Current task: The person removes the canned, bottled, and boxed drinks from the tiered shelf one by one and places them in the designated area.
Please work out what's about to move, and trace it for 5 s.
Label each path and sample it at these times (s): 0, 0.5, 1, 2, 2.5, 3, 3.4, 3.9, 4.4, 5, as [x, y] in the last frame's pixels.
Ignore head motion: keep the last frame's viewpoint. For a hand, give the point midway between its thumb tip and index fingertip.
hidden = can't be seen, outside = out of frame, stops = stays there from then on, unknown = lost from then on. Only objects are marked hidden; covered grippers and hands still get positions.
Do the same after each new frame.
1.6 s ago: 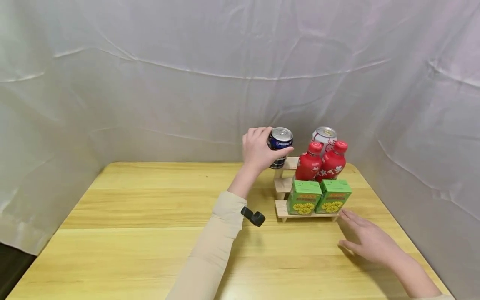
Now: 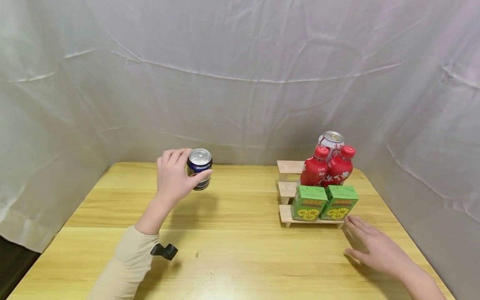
blue Pepsi can: [199, 169] [185, 169] [178, 172] [173, 178] [170, 180] [171, 184] stops
left hand: [204, 163] [189, 164] [180, 165] [174, 170] [169, 170] [174, 162] [202, 157] [243, 148] [275, 141] [305, 135]

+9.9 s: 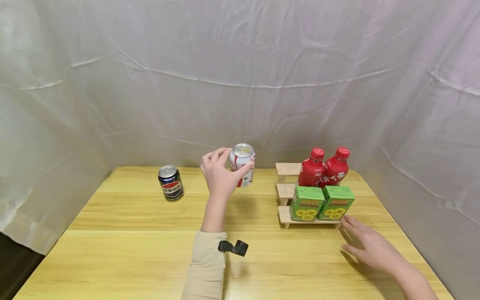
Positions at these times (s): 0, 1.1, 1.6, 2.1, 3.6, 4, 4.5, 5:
white soda can: [242, 165] [217, 180] [216, 182] stops
left hand: [245, 157] [219, 173] [218, 176] [216, 177] [222, 162] [244, 162] [274, 168] [298, 171]

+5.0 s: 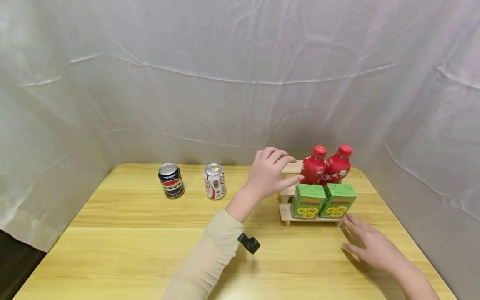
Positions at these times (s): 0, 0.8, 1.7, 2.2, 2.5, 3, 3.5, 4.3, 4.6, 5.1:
red drink bottle: [313, 168] [313, 168] [314, 169] [310, 163] [304, 161] [291, 161] [274, 171] [227, 183] [208, 183] [183, 184]
left hand: [300, 169] [312, 168] [316, 167] [313, 163] [306, 160] [293, 159] [276, 170] [228, 180] [209, 180] [184, 182]

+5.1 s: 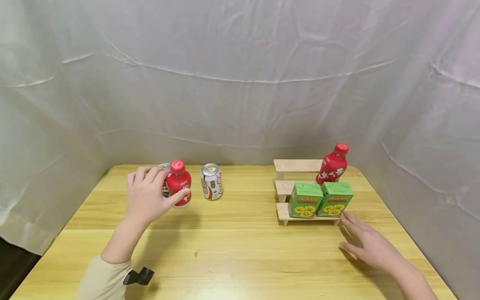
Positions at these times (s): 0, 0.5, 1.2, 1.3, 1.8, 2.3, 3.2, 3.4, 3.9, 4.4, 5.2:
red drink bottle: [179, 184] [166, 190] [161, 198] [161, 198] stops
left hand: [180, 182] [165, 189] [160, 196] [160, 197] [156, 197] [156, 198] [163, 186] [177, 185] [221, 182] [254, 178] [293, 164]

